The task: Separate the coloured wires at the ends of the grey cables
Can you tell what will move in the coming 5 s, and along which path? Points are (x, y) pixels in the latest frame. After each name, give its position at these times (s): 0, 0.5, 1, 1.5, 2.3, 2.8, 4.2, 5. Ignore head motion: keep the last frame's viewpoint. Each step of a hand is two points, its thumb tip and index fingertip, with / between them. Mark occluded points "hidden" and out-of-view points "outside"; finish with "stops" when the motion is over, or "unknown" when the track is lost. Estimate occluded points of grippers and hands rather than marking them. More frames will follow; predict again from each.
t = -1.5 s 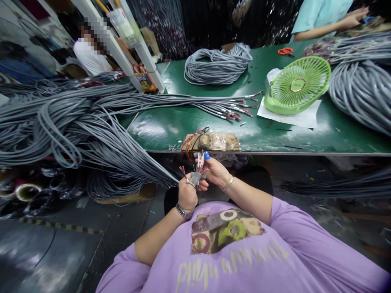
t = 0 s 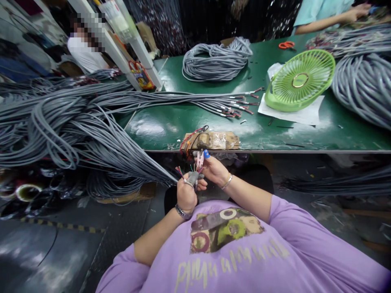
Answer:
bundle of grey cables with coloured wire ends: (192, 177) (192, 179) (194, 179) (193, 178) (193, 177) (191, 181) (198, 185) (192, 183)
left hand: (197, 172)/(200, 177) (197, 173)/(201, 178) (199, 173)/(203, 179) (200, 171)/(203, 178) (199, 171)/(202, 178) (197, 175)/(201, 181) (206, 182)/(207, 189) (198, 179)/(201, 184)
right hand: (203, 148)/(198, 157) (202, 148)/(199, 156) (202, 149)/(198, 156) (202, 148)/(198, 156) (203, 148)/(198, 156) (207, 148)/(199, 157) (198, 179)/(201, 178) (195, 177)/(194, 176)

